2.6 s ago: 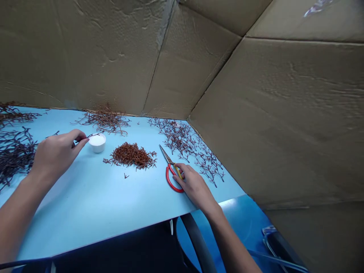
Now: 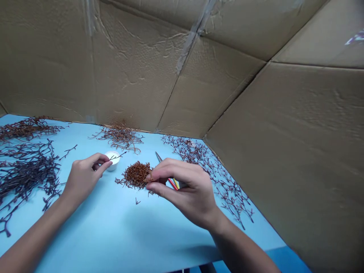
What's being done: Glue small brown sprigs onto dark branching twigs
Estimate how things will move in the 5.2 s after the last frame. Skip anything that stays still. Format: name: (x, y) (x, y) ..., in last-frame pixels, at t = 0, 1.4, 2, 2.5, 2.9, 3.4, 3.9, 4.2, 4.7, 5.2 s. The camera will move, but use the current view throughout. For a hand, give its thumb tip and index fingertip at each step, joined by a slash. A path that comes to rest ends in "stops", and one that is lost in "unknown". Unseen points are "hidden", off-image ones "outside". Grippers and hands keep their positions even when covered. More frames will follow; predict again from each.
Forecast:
dark branching twig: (114, 158) (103, 152) (108, 154) (110, 155) (111, 156) (106, 150) (107, 154) (109, 155) (104, 150) (103, 151)
small brown sprig: (147, 183) (157, 179) (153, 182) (155, 180) (156, 180) (156, 179) stops
left hand: (110, 162)/(108, 164) (101, 153)/(101, 151) (102, 154)/(101, 156) (105, 156)/(104, 158) (105, 156)/(105, 159) (101, 148)/(101, 151) (100, 149)/(100, 154) (103, 151)/(101, 156) (99, 146)/(100, 148) (97, 148)/(98, 148)
right hand: (145, 185)/(147, 184) (159, 179)/(157, 180) (155, 181)/(154, 182) (157, 179)/(157, 181) (158, 179)/(157, 181) stops

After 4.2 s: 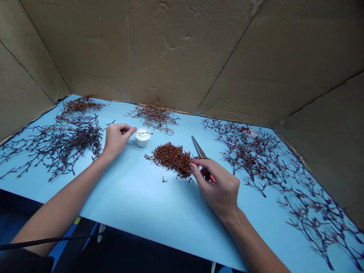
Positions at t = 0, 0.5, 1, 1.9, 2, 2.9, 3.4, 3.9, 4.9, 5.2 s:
dark branching twig: (140, 133) (136, 126) (136, 128) (136, 132) (136, 131) (151, 140) (163, 156) (167, 161) stops
small brown sprig: (191, 162) (192, 162) (192, 162) (194, 161) (195, 161) (171, 184) (173, 181) stops
left hand: (135, 128)/(134, 133) (132, 122)/(133, 124) (130, 124)/(131, 124) (130, 129)/(131, 127) (130, 127)/(131, 126) (145, 135)/(141, 131) (157, 149)/(152, 145) (161, 155)/(155, 150) (153, 147)/(149, 141) (157, 151)/(152, 145)
right hand: (193, 164)/(191, 165) (194, 163)/(193, 165) (195, 163)/(193, 165) (196, 162)/(196, 165) (197, 162)/(196, 164) (173, 183)/(178, 187) (176, 177)/(179, 164) (180, 169)/(178, 170) (185, 169)/(183, 166) (179, 174)/(181, 168)

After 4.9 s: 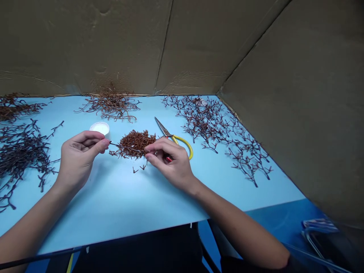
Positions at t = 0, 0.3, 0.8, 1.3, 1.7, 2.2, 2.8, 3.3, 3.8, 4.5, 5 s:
dark branching twig: (125, 149) (127, 151) (130, 153) (131, 154) (129, 152) (128, 151) (122, 149) stops
left hand: (109, 141)/(104, 136) (115, 144)/(109, 139) (118, 146)/(113, 142) (119, 147)/(114, 143) (116, 145)/(111, 140) (112, 144)/(108, 138) stops
right hand: (147, 154)/(145, 151) (142, 161)/(143, 154) (144, 158)/(144, 156) (145, 159)/(146, 159) (146, 164)/(148, 165) (148, 157)/(151, 156) (200, 124)/(172, 151) (176, 132)/(159, 130) (183, 134)/(177, 158) (190, 130)/(184, 163) (192, 131)/(190, 162)

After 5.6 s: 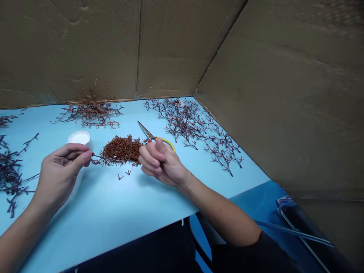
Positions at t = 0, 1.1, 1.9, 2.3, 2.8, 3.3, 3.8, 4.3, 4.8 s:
dark branching twig: (105, 158) (105, 156) (103, 158) (118, 178) (122, 185) stops
left hand: (94, 153)/(87, 148) (92, 152)/(88, 148) (92, 152)/(88, 149) (107, 166)/(103, 164) (113, 175)/(111, 173) stops
right hand: (160, 132)/(165, 163) (164, 135)/(165, 165) (136, 145)/(143, 159) (128, 173)/(128, 177) (125, 171)/(126, 174) stops

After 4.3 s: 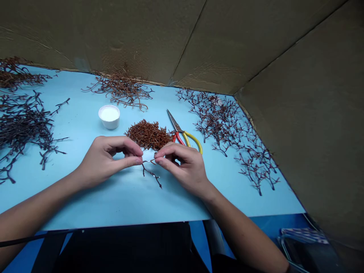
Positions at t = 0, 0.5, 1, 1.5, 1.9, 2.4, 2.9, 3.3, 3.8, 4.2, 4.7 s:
dark branching twig: (150, 172) (150, 172) (150, 171) (153, 171) (154, 173) (152, 166) (145, 145) (152, 156) stops
small brown sprig: (153, 161) (152, 162) (152, 160) (152, 160) (152, 161) (147, 154) (142, 155) (139, 156) (141, 160) stops
small brown sprig: hidden hidden hidden hidden hidden hidden (142, 162) (168, 144) (159, 153) stops
left hand: (144, 159)/(142, 157) (144, 159)/(142, 157) (144, 157)/(140, 154) (146, 155)/(138, 153) (145, 158)/(139, 155) (141, 152)/(134, 149) (133, 139)/(126, 136) (138, 148)/(130, 145) (139, 152)/(133, 150) stops
right hand: (154, 158)/(155, 160) (154, 159)/(154, 162) (153, 158)/(154, 160) (153, 158)/(155, 160) (152, 161)/(155, 161) (156, 154)/(155, 144) (144, 162)/(142, 164) (168, 142)/(167, 141) (160, 151)/(161, 153) (160, 151)/(160, 153) (160, 154)/(156, 156)

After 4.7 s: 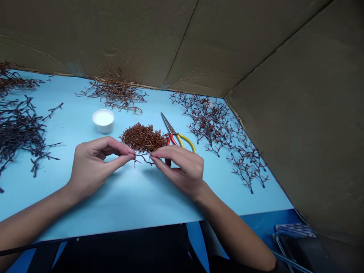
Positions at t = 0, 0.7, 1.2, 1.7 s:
dark branching twig: (147, 160) (139, 148) (141, 150) (142, 150)
small brown sprig: (136, 162) (126, 150) (127, 152) (129, 154)
left hand: (134, 154)/(128, 155) (124, 142)/(115, 140) (125, 143)/(117, 142) (125, 147)/(119, 147)
right hand: (154, 157)/(150, 159) (154, 157)/(150, 155) (157, 152)/(155, 155) (155, 157)/(156, 152)

